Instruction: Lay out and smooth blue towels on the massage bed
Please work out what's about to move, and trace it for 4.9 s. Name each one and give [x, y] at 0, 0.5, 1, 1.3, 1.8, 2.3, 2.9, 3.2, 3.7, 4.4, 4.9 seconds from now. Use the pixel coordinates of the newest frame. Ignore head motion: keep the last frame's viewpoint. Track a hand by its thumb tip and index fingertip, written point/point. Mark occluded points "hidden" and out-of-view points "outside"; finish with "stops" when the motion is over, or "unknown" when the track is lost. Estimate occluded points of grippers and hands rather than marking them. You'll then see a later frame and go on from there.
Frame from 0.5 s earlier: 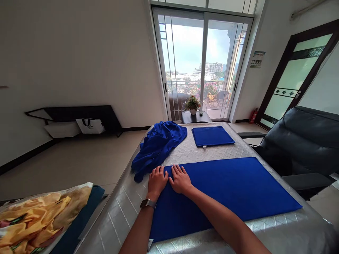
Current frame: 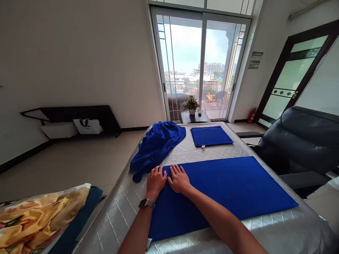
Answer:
right hand: [167, 178]/[170, 167] [168, 177]/[171, 167] [181, 174]/[183, 164] [184, 173]/[187, 163] [191, 171]/[194, 162] [195, 169]/[199, 161] [204, 167]/[208, 159] [211, 164]/[215, 157] [215, 163]/[218, 156] [228, 160]/[230, 155] [240, 158]/[240, 153]

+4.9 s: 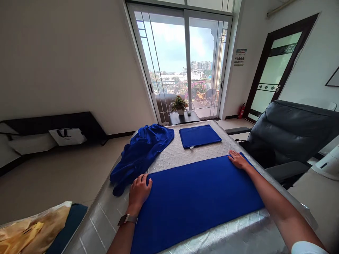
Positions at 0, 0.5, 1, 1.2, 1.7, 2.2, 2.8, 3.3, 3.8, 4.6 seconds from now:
right hand: [228, 157]/[229, 151] [232, 157]/[231, 151] [215, 162]/[217, 153] [182, 181]/[186, 168] [149, 204]/[157, 187] [158, 198]/[166, 182] [184, 188]/[188, 175] [201, 182]/[205, 170] [212, 177]/[216, 167] [239, 166]/[244, 160]

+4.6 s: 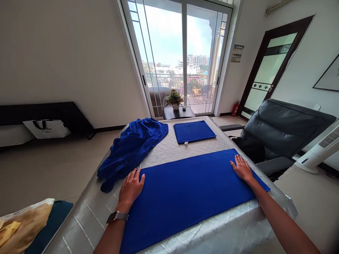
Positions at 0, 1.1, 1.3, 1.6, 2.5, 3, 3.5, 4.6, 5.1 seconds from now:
right hand: [231, 162]/[236, 156] [146, 212]/[154, 190] [131, 222]/[141, 197] [135, 222]/[143, 198] [203, 187]/[206, 175] [225, 180]/[227, 170] [240, 176]/[243, 166] [213, 159]/[213, 152] [224, 154]/[225, 148]

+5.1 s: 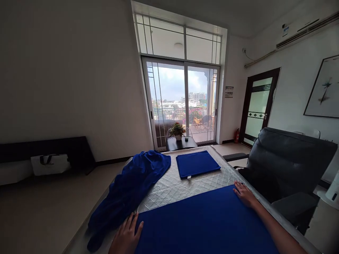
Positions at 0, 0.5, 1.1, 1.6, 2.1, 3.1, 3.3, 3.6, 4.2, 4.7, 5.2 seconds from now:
right hand: [234, 190]/[234, 182] [231, 190]/[227, 182] [149, 228]/[154, 209] [149, 231]/[156, 211] [170, 216]/[175, 201] [221, 191]/[221, 183] [225, 190]/[224, 182] [232, 187]/[231, 180] [234, 188]/[232, 181] [208, 189]/[209, 179] [142, 236]/[152, 214]

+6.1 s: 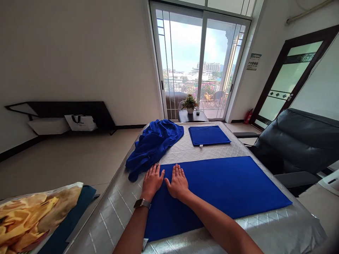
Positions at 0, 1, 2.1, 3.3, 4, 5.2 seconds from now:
right hand: [165, 178]/[174, 166] [180, 173]/[188, 164] [219, 164]/[224, 157] [242, 160]/[245, 155] [169, 191]/[176, 175] [225, 179]/[227, 169]

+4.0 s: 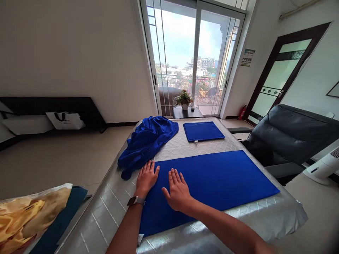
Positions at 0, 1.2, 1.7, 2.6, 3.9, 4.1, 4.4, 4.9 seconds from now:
right hand: [164, 187]/[171, 172] [219, 173]/[222, 164] [243, 167]/[246, 160] [197, 179]/[200, 167] [201, 187]/[204, 174] [213, 184]/[215, 172] [238, 178]/[239, 168] [250, 176]/[251, 167]

